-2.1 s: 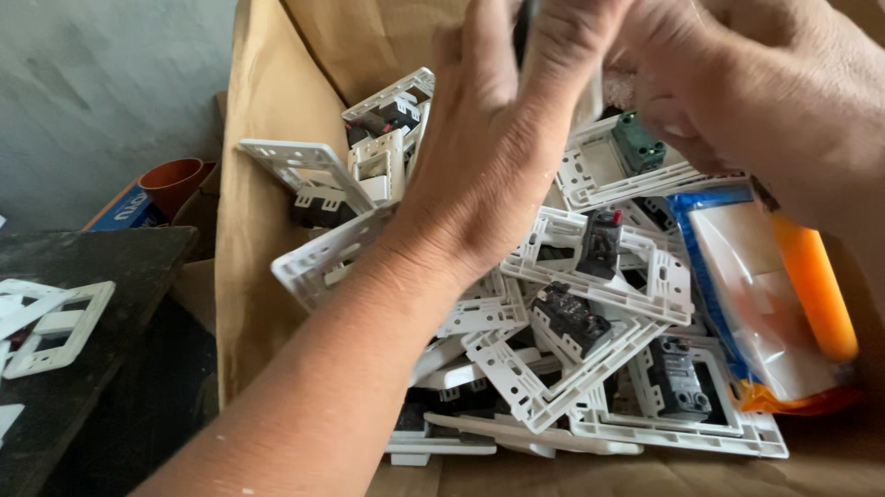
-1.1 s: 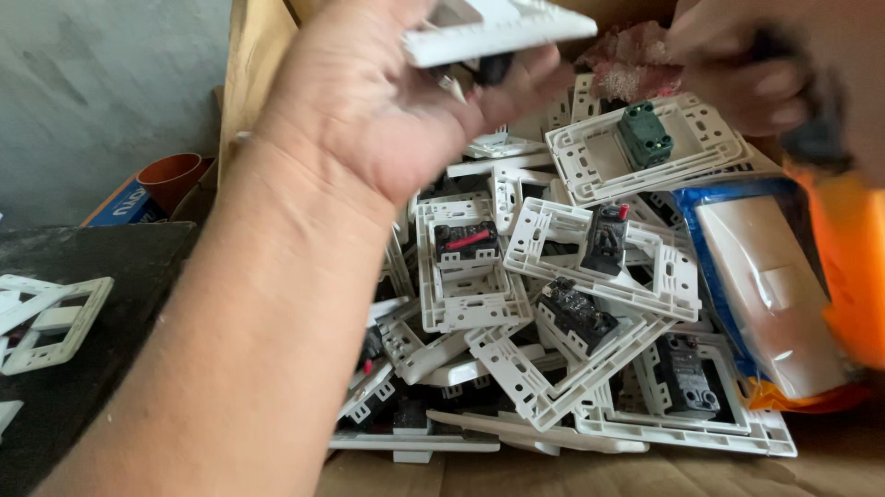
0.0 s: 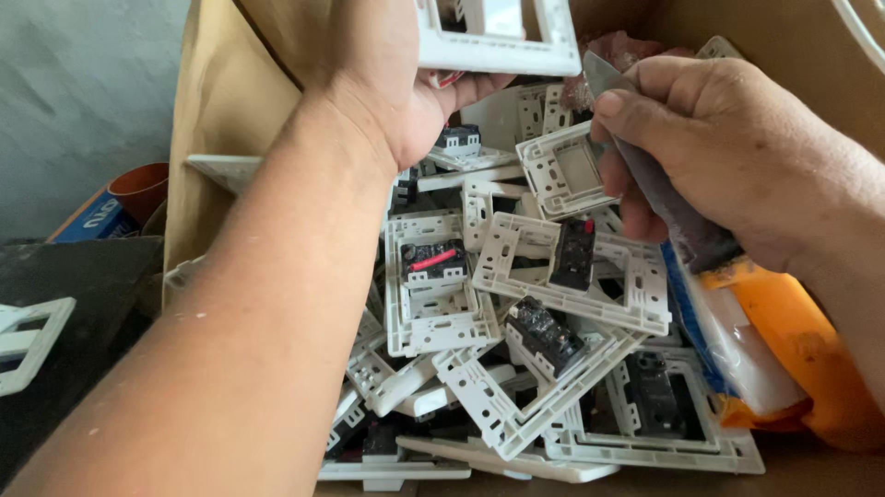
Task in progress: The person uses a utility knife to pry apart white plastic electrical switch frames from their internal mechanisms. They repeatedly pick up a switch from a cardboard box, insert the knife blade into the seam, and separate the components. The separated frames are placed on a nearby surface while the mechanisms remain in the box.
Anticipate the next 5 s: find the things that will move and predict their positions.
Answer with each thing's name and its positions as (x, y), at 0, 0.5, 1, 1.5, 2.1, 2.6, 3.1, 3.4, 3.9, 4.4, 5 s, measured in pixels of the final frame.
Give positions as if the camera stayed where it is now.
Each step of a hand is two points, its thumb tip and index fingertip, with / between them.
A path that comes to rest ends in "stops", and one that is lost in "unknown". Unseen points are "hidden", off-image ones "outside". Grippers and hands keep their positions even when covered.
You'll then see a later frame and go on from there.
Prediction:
knife with orange handle: (705, 246) (674, 246) (707, 238) (681, 244) (702, 226) (689, 249) (693, 239) (701, 229) (747, 202) (670, 274) (667, 247)
white switch frame with black mechanism: (498, 25) (512, 45) (511, 51) (508, 57) (507, 50) (507, 44) (499, 44) (500, 40) (455, 45) (464, 44) (484, 43)
left hand: outside outside outside outside/(461, 4) (414, 17)/(471, 19) (391, 20)/(460, 12) outside outside (348, 3)/(415, 3) outside outside
right hand: (615, 101)/(605, 145) (562, 119)/(573, 153) (603, 85)/(590, 132) (561, 91)/(574, 137) (585, 47)/(585, 92) (567, 80)/(565, 123) (569, 105)/(582, 131) (586, 54)/(565, 102) (611, 60)/(618, 114) (511, 105)/(510, 116) (556, 96)/(508, 131)

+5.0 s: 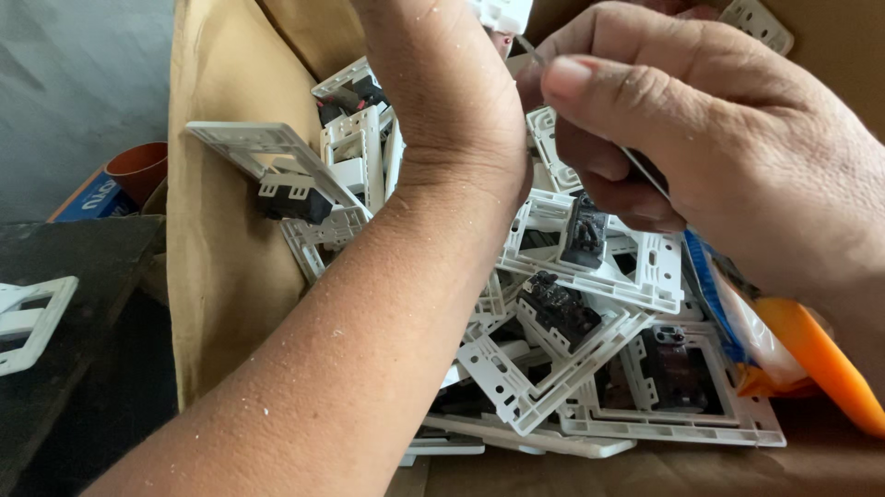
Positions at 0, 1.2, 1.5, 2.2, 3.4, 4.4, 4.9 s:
knife with orange handle: (698, 235) (716, 284) (703, 274) (697, 263) (690, 245) (710, 223) (685, 218)
white switch frame with black mechanism: (498, 11) (515, 22) (511, 12) (478, 21) (515, 33) (548, 19) (461, 24)
right hand: (579, 65)/(524, 107) (544, 71)/(553, 133) (541, 38)/(523, 83) (559, 79)/(529, 147) (544, 15)/(520, 53) outside/(548, 64) (638, 182)/(621, 147)

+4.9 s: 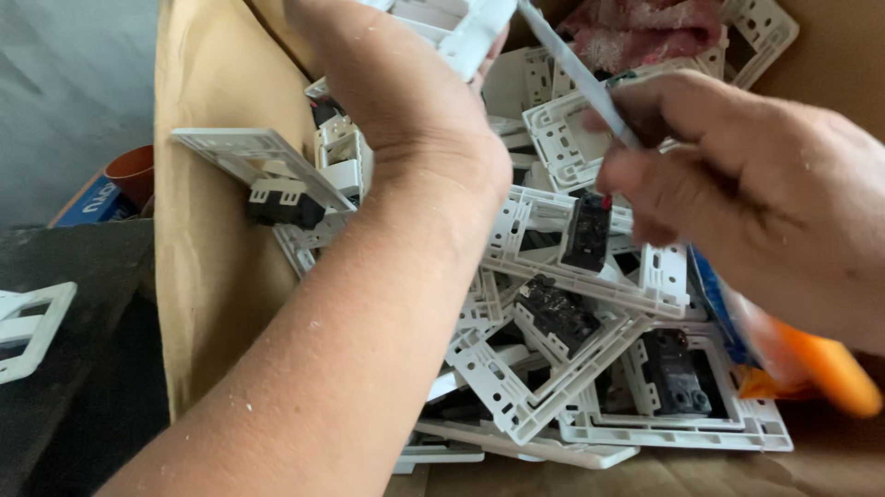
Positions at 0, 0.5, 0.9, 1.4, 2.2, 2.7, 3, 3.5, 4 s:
knife with orange handle: (684, 214) (608, 204) (621, 207) (627, 193) (649, 150) (628, 163) (593, 187) (609, 204) (653, 180)
white switch frame with black mechanism: (449, 19) (459, 32) (499, 10) (525, 12) (446, 24) (421, 20) (420, 9) (432, 20) (472, 32)
left hand: outside outside outside outside outside outside (269, 26)/outside outside outside
right hand: (635, 179)/(617, 143) (516, 89)/(545, 160) (501, 90)/(533, 159) (523, 110)/(574, 168) (523, 99)/(521, 87) (521, 98)/(555, 122) (500, 164)/(552, 166) (527, 183)/(561, 177) (543, 191)/(526, 169)

